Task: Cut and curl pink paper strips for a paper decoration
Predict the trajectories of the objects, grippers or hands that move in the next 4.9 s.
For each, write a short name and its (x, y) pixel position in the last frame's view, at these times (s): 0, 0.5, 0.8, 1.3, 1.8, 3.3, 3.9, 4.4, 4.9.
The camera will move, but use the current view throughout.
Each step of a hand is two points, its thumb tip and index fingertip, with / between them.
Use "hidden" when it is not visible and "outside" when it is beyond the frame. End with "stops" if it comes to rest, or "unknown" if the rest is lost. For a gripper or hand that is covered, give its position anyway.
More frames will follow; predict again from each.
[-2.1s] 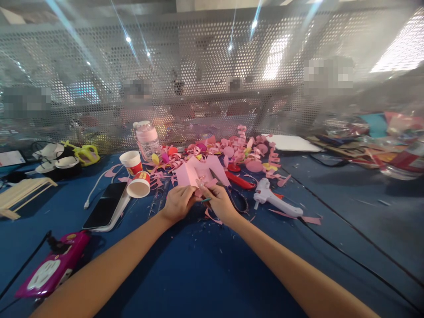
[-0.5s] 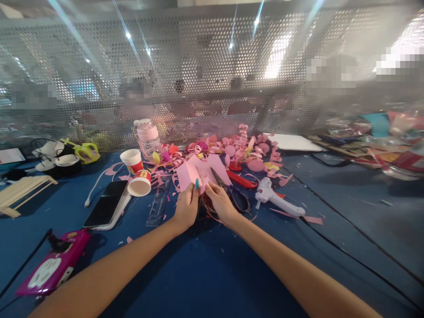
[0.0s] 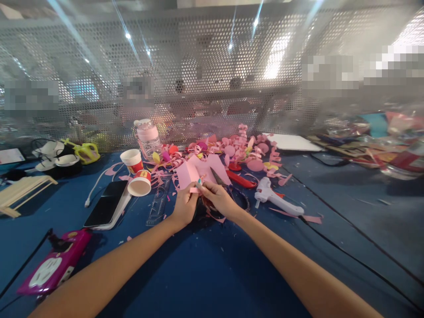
small pink paper strip: (197, 188) (200, 187) (201, 188) (198, 189) (202, 183) (201, 184) (205, 184) stops
left hand: (199, 188)/(203, 194) (198, 185)/(197, 193) (195, 184)/(193, 194) (196, 184)/(196, 195) (202, 184)/(203, 191) (199, 181)/(199, 190) (204, 192)/(203, 175) (201, 186)/(199, 186) (202, 188)/(200, 196)
right hand: (199, 185)/(203, 195) (200, 184)/(205, 195) (208, 179)/(206, 193) (201, 183)/(204, 195) (204, 184)/(203, 189) (203, 180)/(204, 190) stops

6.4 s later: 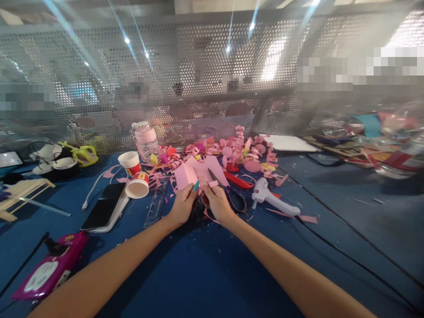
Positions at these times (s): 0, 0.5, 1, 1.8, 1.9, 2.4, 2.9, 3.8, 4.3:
small pink paper strip: (207, 184) (205, 184) (201, 186) (193, 190) (195, 187) (197, 186) stops
left hand: (199, 187)/(197, 197) (198, 186)/(194, 197) (197, 186)/(194, 197) (186, 184)/(195, 192) (191, 187)/(195, 194) (195, 184)/(193, 197) (196, 184)/(195, 194) (199, 188)/(196, 198) (199, 187)/(195, 197)
right hand: (202, 181)/(204, 198) (204, 182)/(206, 195) (203, 181)/(201, 191) (198, 184)/(203, 193) (199, 183)/(204, 192) (200, 183)/(203, 191) (201, 183)/(204, 191) (195, 187)/(200, 194) (200, 184)/(200, 194)

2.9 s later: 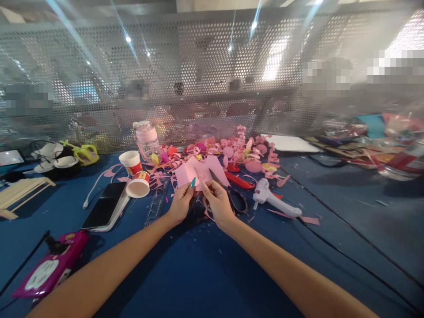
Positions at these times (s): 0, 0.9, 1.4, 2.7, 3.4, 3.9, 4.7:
left hand: (197, 184)/(196, 194) (200, 188)/(196, 198) (200, 187)/(196, 197) (198, 187)/(194, 198) (200, 187)/(196, 198) (198, 185)/(195, 198) (204, 193)/(210, 185)
right hand: (202, 183)/(205, 191) (197, 188)/(201, 194) (201, 184)/(201, 194) (199, 193)/(198, 191) (202, 186)/(205, 196) (201, 185)/(205, 196) (198, 185)/(199, 190)

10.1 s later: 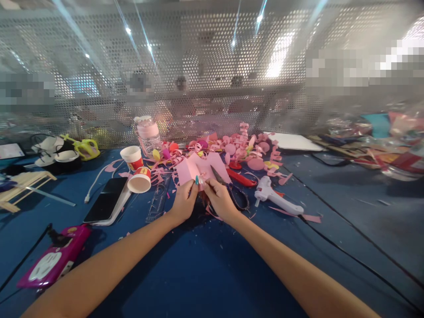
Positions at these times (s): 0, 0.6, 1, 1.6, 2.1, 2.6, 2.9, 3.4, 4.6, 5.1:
left hand: (197, 182)/(195, 194) (198, 183)/(195, 194) (198, 183)/(196, 194) (201, 187)/(198, 197) (199, 187)/(201, 196) stops

